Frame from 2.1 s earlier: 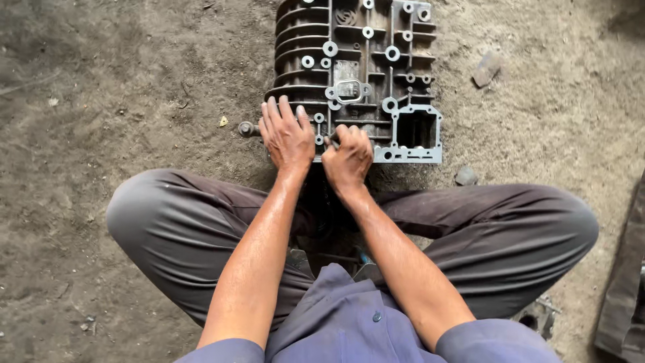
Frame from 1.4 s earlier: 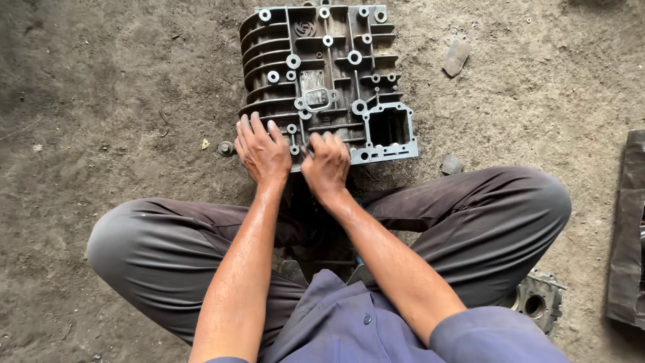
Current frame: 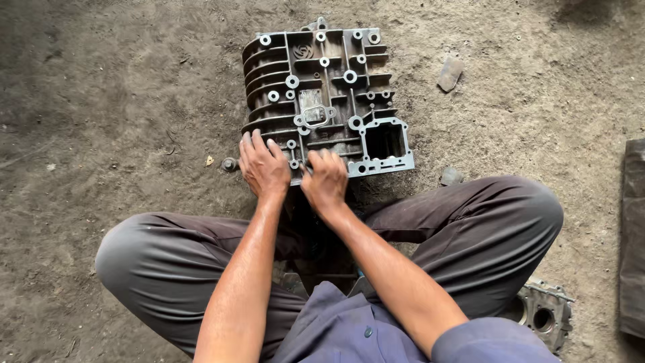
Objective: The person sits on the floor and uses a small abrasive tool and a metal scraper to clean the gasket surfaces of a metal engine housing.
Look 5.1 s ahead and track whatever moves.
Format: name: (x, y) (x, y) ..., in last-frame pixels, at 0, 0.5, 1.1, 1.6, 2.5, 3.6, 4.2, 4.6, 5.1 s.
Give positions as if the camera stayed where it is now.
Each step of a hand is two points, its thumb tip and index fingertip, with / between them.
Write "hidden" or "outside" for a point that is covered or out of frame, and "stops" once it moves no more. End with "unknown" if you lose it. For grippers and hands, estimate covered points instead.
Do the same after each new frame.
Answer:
small gray abrasive pad: (307, 167) (313, 178) (321, 207) (325, 192) (315, 177) (314, 172) (319, 184) (317, 174) (314, 166)
right hand: (308, 167)/(311, 162) (308, 178)/(317, 176) (313, 206)/(319, 205) (318, 188)/(324, 185) (306, 172)/(317, 173) (307, 167)/(318, 170) (308, 172)/(319, 172) (311, 175)/(321, 176) (308, 170)/(317, 169)

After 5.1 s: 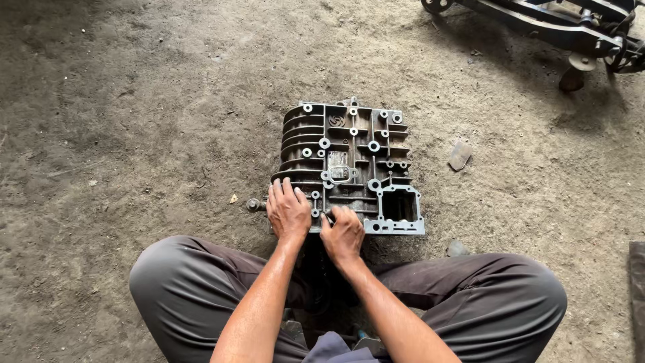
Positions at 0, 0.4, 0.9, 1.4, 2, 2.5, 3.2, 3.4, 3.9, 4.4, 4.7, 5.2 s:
small gray abrasive pad: (330, 217) (330, 218) (333, 228) (327, 219) (329, 226) (326, 216) (327, 198) (335, 208) hidden hidden hidden (356, 201)
silver flange-shaped metal scraper: (340, 174) (340, 174) (340, 174) (340, 174) (340, 174) (340, 174) (340, 174) (340, 174) (340, 174) (339, 179) (333, 206) (327, 208)
right hand: (323, 219)/(331, 220) (325, 218)/(334, 219) (326, 226)/(336, 226) (320, 219)/(330, 218) (322, 222)/(329, 223) (319, 215)/(326, 216) (319, 197)/(325, 200) (325, 204)/(332, 205) (337, 185)/(342, 158) (344, 177)/(345, 178) (330, 195)/(326, 194) (325, 195)/(323, 206)

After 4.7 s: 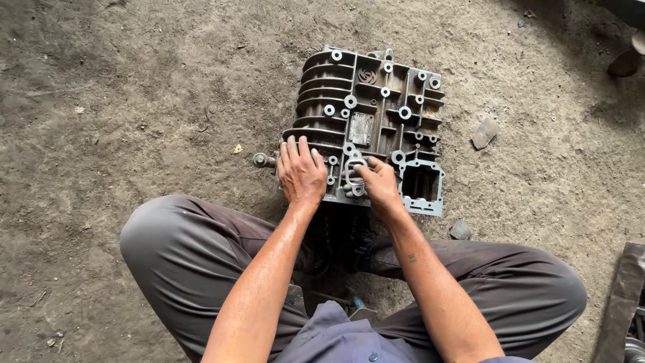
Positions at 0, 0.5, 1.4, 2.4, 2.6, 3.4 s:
silver flange-shaped metal scraper: (355, 174) (346, 173) (342, 169) (338, 165) (341, 168) (351, 157)
right hand: (356, 163)/(351, 161) (348, 160)/(343, 172) (345, 156)/(341, 164) (346, 154)/(340, 162) (348, 157)/(343, 166) (351, 147)/(355, 160)

